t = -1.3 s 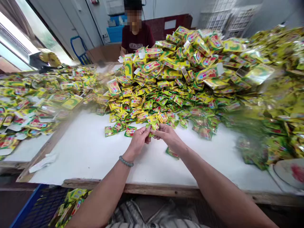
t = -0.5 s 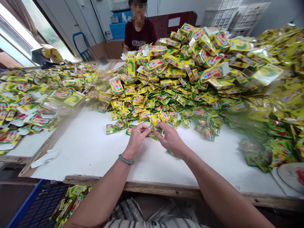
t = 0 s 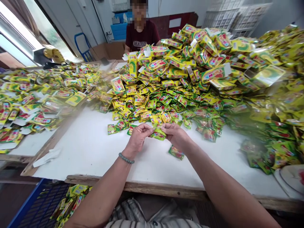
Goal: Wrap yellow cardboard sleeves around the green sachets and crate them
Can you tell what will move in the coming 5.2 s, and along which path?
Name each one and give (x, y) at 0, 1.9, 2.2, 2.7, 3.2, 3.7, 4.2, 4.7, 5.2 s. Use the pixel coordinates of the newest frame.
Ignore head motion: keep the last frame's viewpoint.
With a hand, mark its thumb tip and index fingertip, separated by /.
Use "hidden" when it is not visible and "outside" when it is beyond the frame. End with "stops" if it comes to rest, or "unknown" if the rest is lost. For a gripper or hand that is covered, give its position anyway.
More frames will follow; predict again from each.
bunch of yellow and green sachets: (158, 132) (156, 128) (158, 128) (159, 130) (166, 123) (168, 122) (164, 125) (172, 121) (168, 121)
yellow cardboard sleeve: hidden hidden hidden hidden hidden (148, 69) (144, 120) (147, 129) (148, 130)
yellow cardboard sleeve: hidden hidden hidden hidden hidden hidden (156, 118) (156, 134) (161, 139)
left hand: (156, 129)/(152, 131) (158, 129)/(153, 124) (159, 131)/(155, 127) (160, 131)/(155, 129) (152, 88)/(146, 78) (153, 74)/(150, 65) (144, 120)/(143, 114) (152, 129)/(145, 125) (156, 138)/(143, 129)
right hand: (160, 127)/(161, 131) (157, 125)/(158, 128) (157, 127)/(163, 131) (159, 126)/(164, 130) (166, 120)/(165, 121) (167, 118)/(166, 122) (163, 122)/(163, 123) (172, 117)/(175, 121) (166, 121)/(166, 120)

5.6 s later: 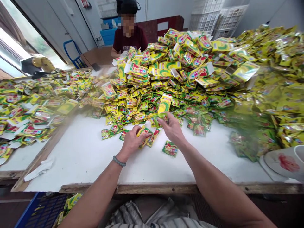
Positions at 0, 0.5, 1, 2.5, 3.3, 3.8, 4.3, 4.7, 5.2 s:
bunch of yellow and green sachets: (158, 120) (154, 126) (153, 126) (152, 130) (150, 129) (149, 129) hidden hidden hidden
yellow cardboard sleeve: (144, 134) (146, 140) (144, 141) (142, 143) (145, 140) (143, 141) (142, 141) (142, 131) (141, 138)
left hand: (149, 133)/(143, 132) (152, 136)/(147, 133) (152, 139)/(152, 133) (151, 142)/(151, 135) (152, 138)/(151, 129) (150, 138)/(150, 131) (151, 134)/(150, 130) (146, 130)/(137, 121) (145, 131)/(136, 124)
right hand: (158, 119)/(159, 119) (154, 126)/(153, 124) (151, 125)/(153, 122) (153, 136)/(154, 131) (151, 130)/(153, 130) (152, 131)/(153, 131) (146, 133)/(149, 137) (146, 129)/(146, 127) (147, 128)/(146, 131)

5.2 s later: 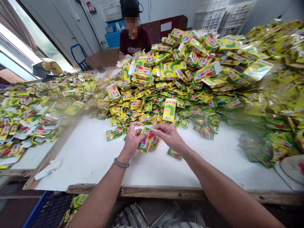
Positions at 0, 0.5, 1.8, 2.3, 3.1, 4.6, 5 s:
yellow cardboard sleeve: (155, 142) (155, 142) (155, 142) (156, 138) (151, 142) (145, 140) (145, 143)
green sachet: (175, 154) (175, 154) (175, 154) (174, 145) (162, 127) (150, 127) (150, 130)
yellow sachet: hidden hidden hidden hidden hidden (174, 118) (166, 125)
left hand: (150, 133)/(141, 125) (153, 134)/(147, 126) (95, 170)/(90, 173) (162, 142)/(152, 135) (156, 142)/(154, 131) (150, 136)/(146, 125) (151, 137)/(148, 126)
right hand: (151, 130)/(150, 132) (153, 130)/(152, 132) (170, 125)/(172, 129) (174, 145)/(175, 144) (162, 123)/(166, 121) (174, 118)/(172, 121) (164, 122)/(167, 123)

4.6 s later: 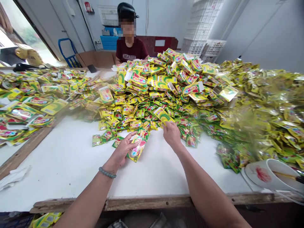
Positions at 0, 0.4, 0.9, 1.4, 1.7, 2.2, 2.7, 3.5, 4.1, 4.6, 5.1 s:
yellow cardboard sleeve: (137, 146) (137, 148) (139, 153) (140, 153) (140, 152) (138, 155) (139, 153) (137, 143) (137, 150) (138, 148) (132, 149)
green sachet: (143, 134) (143, 136) (147, 143) hidden hidden hidden hidden hidden hidden hidden hidden
yellow sachet: (164, 125) (157, 132) (153, 139) (147, 141) (147, 141) (147, 144) hidden hidden hidden hidden hidden
left hand: (141, 142)/(137, 131) (142, 143)/(139, 132) (146, 149)/(145, 138) (148, 149)/(146, 139) (147, 148)/(145, 138) (145, 150)/(146, 141) (147, 146)/(144, 138) (140, 137)/(134, 130) (143, 141)/(135, 134) (141, 139)/(135, 133) (138, 136)/(134, 130)
right hand: (164, 125)/(162, 128) (155, 129)/(157, 130) (150, 140)/(151, 140) (149, 139)/(149, 130) (148, 140)/(150, 130) (147, 143)/(149, 131) (147, 140)/(145, 132) (140, 138)/(141, 138) (141, 138)/(140, 140) (145, 136)/(140, 139) (139, 140)/(133, 137)

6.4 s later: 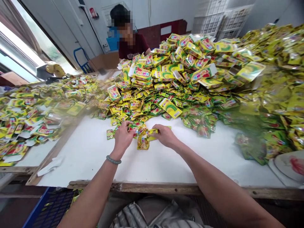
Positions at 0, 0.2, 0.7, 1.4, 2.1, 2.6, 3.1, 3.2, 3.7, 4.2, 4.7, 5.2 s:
yellow cardboard sleeve: (170, 108) (170, 108) (170, 108) (167, 109) (144, 127) (149, 133) (150, 140) (150, 140) (149, 138) (148, 134) (147, 131) (147, 137)
green sachet: (133, 130) (143, 128) (147, 128) hidden hidden hidden hidden hidden hidden hidden hidden hidden
yellow sachet: (152, 134) (154, 128) (153, 128) (168, 115) (155, 126) (169, 116) (162, 128) (162, 126) (156, 125) hidden hidden hidden
left hand: (137, 127)/(133, 125) (149, 122)/(145, 124) (153, 126)/(149, 125) (149, 123)/(149, 125) (146, 124)/(144, 121) (150, 130)/(150, 127) (155, 133)/(155, 134) (156, 133)/(155, 133) (153, 130)/(154, 127) (151, 127)/(150, 123) (149, 126)/(144, 118) (149, 127)/(141, 124)
right hand: (150, 133)/(152, 133) (152, 126)/(154, 127) (151, 126)/(153, 125) (165, 116)/(166, 117) (150, 128)/(149, 128) (163, 116)/(163, 117) (156, 127)/(159, 130) (155, 128)/(159, 129) (156, 125)/(156, 126) (153, 124)/(152, 128) (152, 126)/(152, 126) (152, 126)/(149, 128)

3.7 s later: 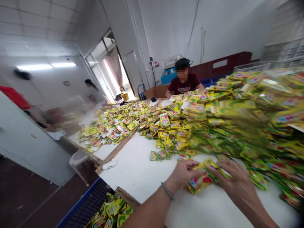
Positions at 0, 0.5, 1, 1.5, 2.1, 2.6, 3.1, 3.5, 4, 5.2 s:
yellow cardboard sleeve: (199, 181) (200, 176) (199, 170) (198, 178) (199, 179) (195, 178) hidden hidden hidden hidden
yellow sachet: (194, 185) (194, 185) (194, 185) hidden hidden hidden (188, 181) (202, 178) (202, 171) (193, 169)
green sachet: hidden hidden hidden hidden (227, 160) (227, 160) (227, 160) (227, 160) (229, 161) (216, 177)
left hand: (206, 172)/(206, 168) (204, 167)/(200, 160) (201, 164)/(193, 153) (201, 166)/(189, 157) stops
right hand: (211, 167)/(208, 167) (206, 164)/(202, 168) (205, 166)/(204, 166) (205, 166)/(199, 167) (208, 170)/(199, 167) (203, 167)/(193, 162) (183, 191)/(181, 177) (202, 182)/(199, 167) (228, 164)/(221, 156) (217, 173)/(221, 170)

